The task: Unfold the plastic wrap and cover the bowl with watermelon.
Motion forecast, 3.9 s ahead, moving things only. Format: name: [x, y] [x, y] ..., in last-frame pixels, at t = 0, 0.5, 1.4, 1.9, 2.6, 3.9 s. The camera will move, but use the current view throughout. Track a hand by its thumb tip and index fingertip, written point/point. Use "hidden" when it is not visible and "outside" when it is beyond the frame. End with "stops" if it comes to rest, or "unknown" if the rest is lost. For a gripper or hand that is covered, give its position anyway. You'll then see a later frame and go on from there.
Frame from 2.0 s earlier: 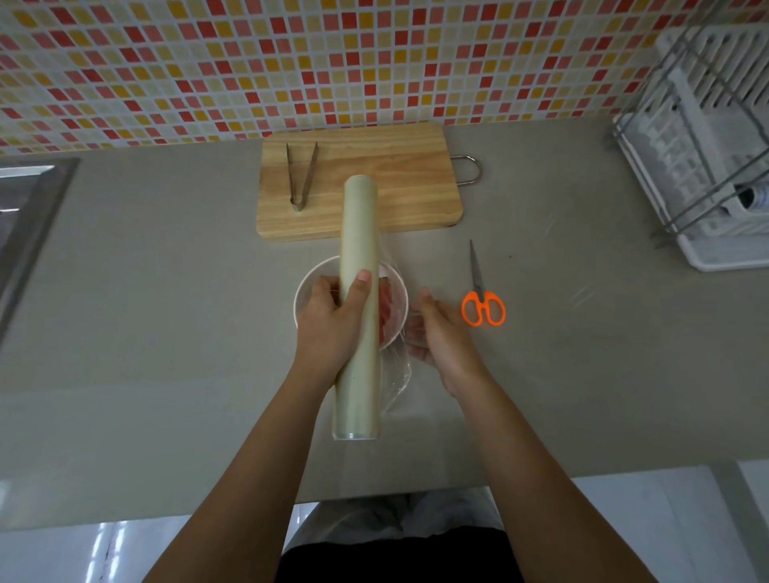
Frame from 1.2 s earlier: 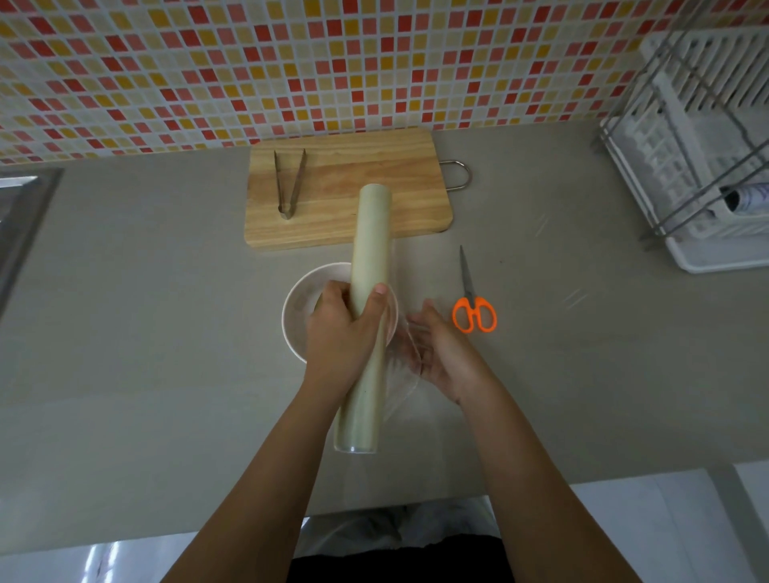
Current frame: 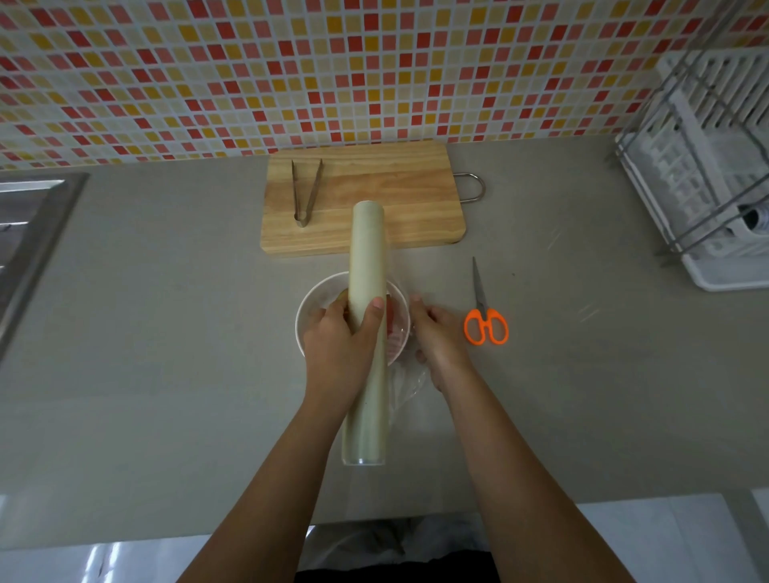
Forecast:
roll of plastic wrap: [367, 332] [367, 334] [337, 332] [329, 326] [302, 324] [284, 329]
left hand: [373, 296]/[363, 305] [348, 292]/[361, 305] [339, 295]/[320, 290] [349, 308]/[316, 299] [319, 307]/[290, 301] [302, 315]/[289, 319]
right hand: [416, 291]/[402, 324] [421, 291]/[413, 309] [422, 295]/[414, 311] [421, 295]/[412, 309] [418, 293]/[410, 308] [434, 290]/[427, 304]

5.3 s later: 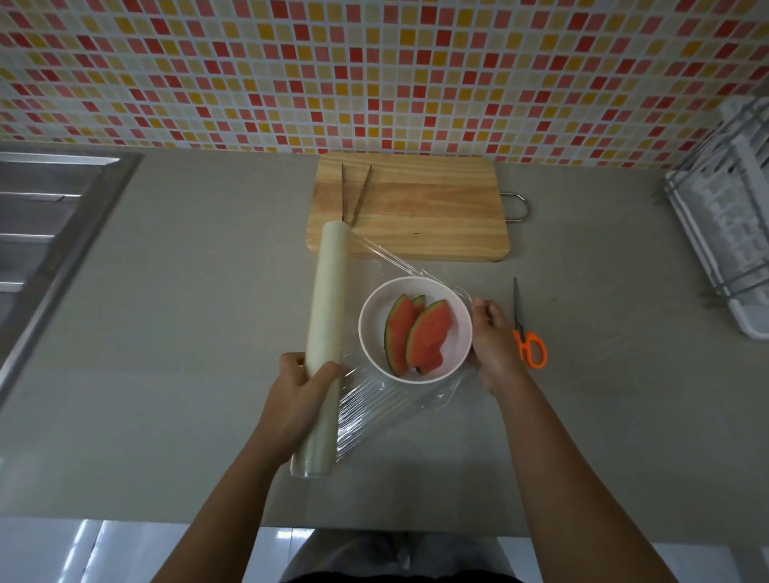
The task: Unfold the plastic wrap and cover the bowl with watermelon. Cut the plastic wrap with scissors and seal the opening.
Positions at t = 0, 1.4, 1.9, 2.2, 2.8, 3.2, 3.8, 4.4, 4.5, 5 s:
roll of plastic wrap: [324, 345] [334, 345] [322, 343] [323, 339] [323, 340] [320, 340] [328, 311] [333, 304] stops
left hand: [338, 360]/[319, 360] [342, 357]/[324, 355] [332, 354]/[313, 352] [332, 352]/[314, 350] [327, 347]/[313, 346] [330, 374]/[315, 371] [335, 354]/[321, 353] [333, 348]/[325, 343] stops
right hand: [475, 298]/[463, 312] [466, 299]/[462, 306] [505, 284]/[486, 272] [472, 289]/[451, 278] [470, 299]/[448, 318] [474, 296]/[450, 316] [477, 272]/[461, 287] [490, 264]/[457, 281] [503, 271]/[479, 281] [525, 341]/[543, 336]

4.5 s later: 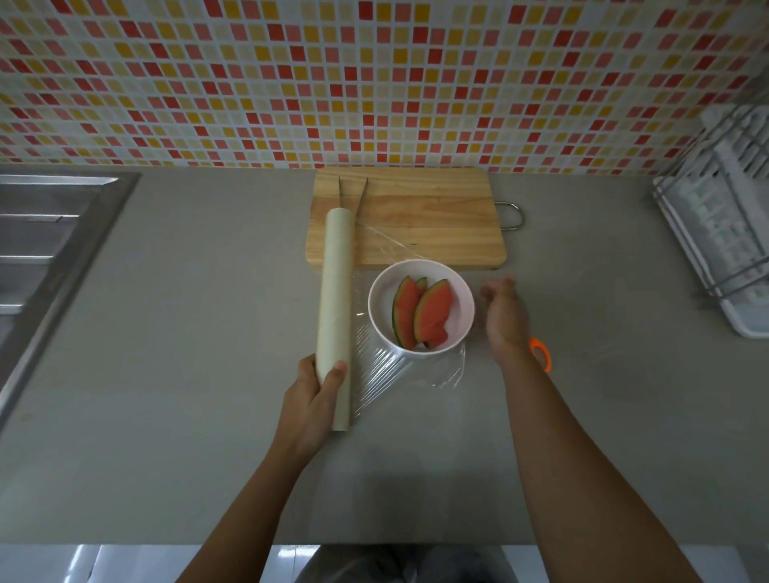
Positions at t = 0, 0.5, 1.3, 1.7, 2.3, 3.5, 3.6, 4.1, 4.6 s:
orange-handled scissors: [537, 349] [530, 342] [383, 481] outside outside [325, 510] [322, 502] [327, 467] [325, 425]
right hand: [501, 279]/[477, 289] [525, 347]/[543, 341] [358, 438]/[375, 414] [336, 523]/[355, 505] [326, 488]/[337, 494] [327, 463]/[335, 465] [325, 459]/[332, 460] [331, 432]/[341, 434] [336, 397]/[341, 405]

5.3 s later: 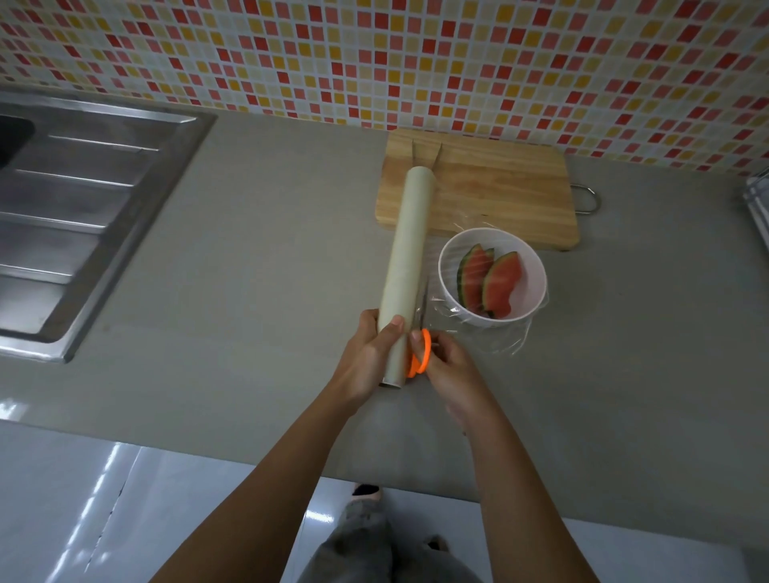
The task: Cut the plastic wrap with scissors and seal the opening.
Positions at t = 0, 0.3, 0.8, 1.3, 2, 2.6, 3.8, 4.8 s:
roll of plastic wrap: [405, 274] [405, 271] [405, 272] [405, 273] [395, 282] [392, 279] [385, 275] [366, 281]
orange-handled scissors: [423, 329] [430, 357] [420, 355] [425, 318] [415, 307] [413, 293] [410, 275] [389, 284]
left hand: [399, 316]/[396, 321] [399, 311]/[396, 318] [397, 311]/[394, 317] [400, 313]/[396, 320] [389, 321]/[390, 329] [384, 317]/[386, 324] [370, 311]/[374, 316] [355, 318]/[359, 321]
right hand: [409, 332]/[406, 344] [411, 365]/[418, 364] [406, 358]/[408, 369] [413, 322]/[414, 335] [401, 308]/[407, 327] [400, 291]/[404, 312] [397, 272]/[403, 295] [372, 279]/[376, 307]

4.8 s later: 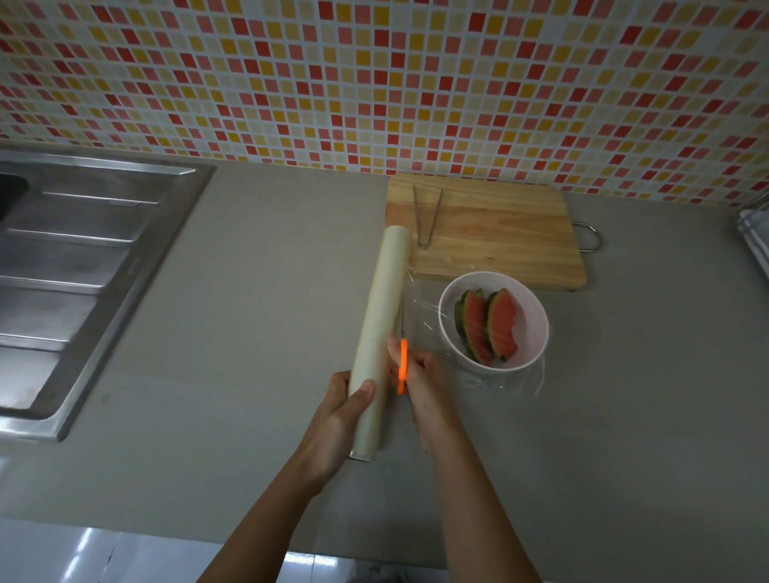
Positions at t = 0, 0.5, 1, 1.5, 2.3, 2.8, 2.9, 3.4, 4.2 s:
roll of plastic wrap: [380, 339] [376, 343] [377, 344] [379, 343] [363, 363] [353, 362] [352, 361] [344, 360] [285, 341]
orange-handled scissors: [404, 340] [409, 315] [402, 331] [404, 317] [396, 314] [391, 303] [389, 302] [387, 296] [339, 371]
left hand: [372, 380]/[374, 380] [366, 386]/[369, 384] [373, 388]/[373, 384] [373, 385]/[375, 383] [357, 409]/[358, 406] [340, 410]/[345, 403] [339, 409]/[344, 402] [327, 411]/[332, 408] [271, 378]/[266, 378]
right hand: [387, 337]/[391, 363] [393, 310]/[398, 332] [386, 329]/[387, 351] [389, 315]/[395, 338] [380, 311]/[378, 336] [375, 299]/[373, 320] [374, 297]/[374, 319] [373, 288]/[378, 313] [333, 372]/[350, 380]

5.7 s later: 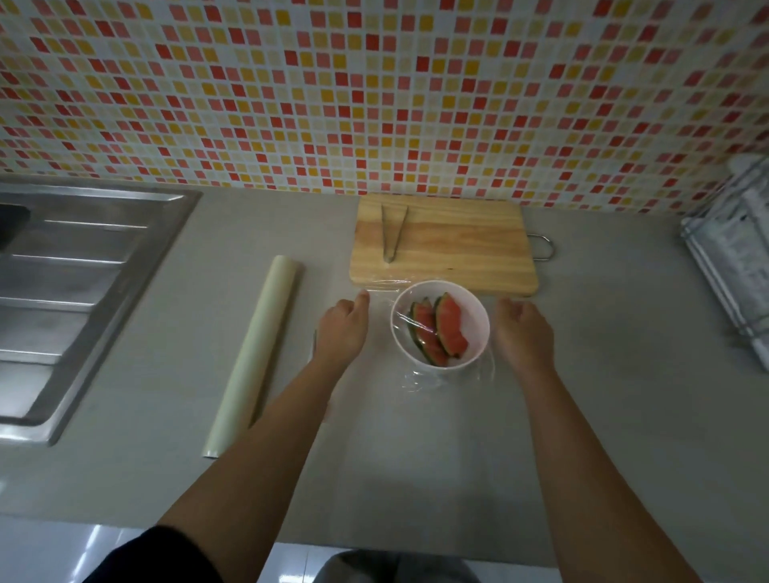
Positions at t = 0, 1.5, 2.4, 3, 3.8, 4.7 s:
left hand: [362, 289]/[362, 324] [381, 270]/[403, 305] [364, 282]/[394, 306] [386, 285]/[401, 302] [390, 323]/[396, 320] [351, 293]/[364, 286]
right hand: [510, 299]/[506, 312] [454, 267]/[442, 297] [479, 276]/[448, 298] [468, 284]/[446, 292] [458, 309]/[450, 307] [527, 263]/[501, 265]

